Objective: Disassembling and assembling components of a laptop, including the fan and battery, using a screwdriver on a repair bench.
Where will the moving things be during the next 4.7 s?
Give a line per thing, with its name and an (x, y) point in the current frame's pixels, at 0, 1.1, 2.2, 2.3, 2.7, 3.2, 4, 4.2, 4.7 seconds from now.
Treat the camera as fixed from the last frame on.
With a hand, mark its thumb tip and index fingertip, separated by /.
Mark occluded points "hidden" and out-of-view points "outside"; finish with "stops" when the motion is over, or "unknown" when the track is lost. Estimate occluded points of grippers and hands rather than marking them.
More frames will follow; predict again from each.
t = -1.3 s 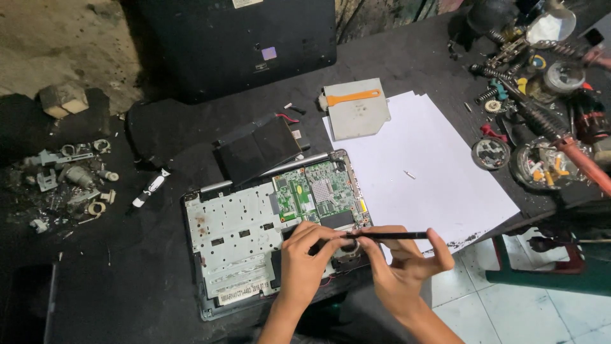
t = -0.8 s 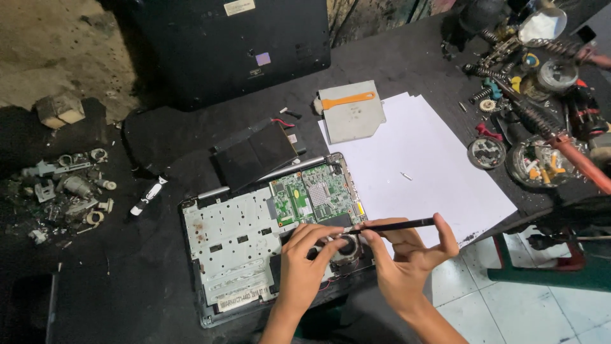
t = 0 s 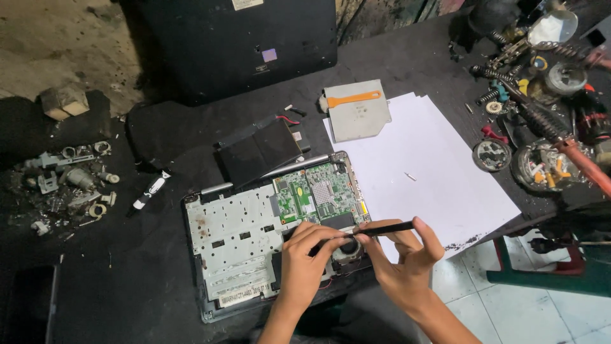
black precision screwdriver: (381, 230) (388, 251) (382, 263) (378, 263) (382, 265) (380, 266) (435, 172) (434, 178) (378, 212)
left hand: (344, 240)/(345, 236) (342, 236)/(346, 222) (342, 237)/(346, 224) (342, 236)/(346, 223) (341, 236)/(345, 223) (341, 237)/(345, 224) (339, 235)/(344, 225) (343, 237)/(345, 225) (344, 242)/(342, 233)
right hand: (360, 239)/(410, 220) (381, 263)/(412, 246) (372, 269)/(400, 268) (373, 271)/(394, 268) (371, 269)/(399, 267) (380, 276)/(396, 275) (423, 175)/(470, 155) (420, 184)/(468, 163) (366, 222)/(406, 189)

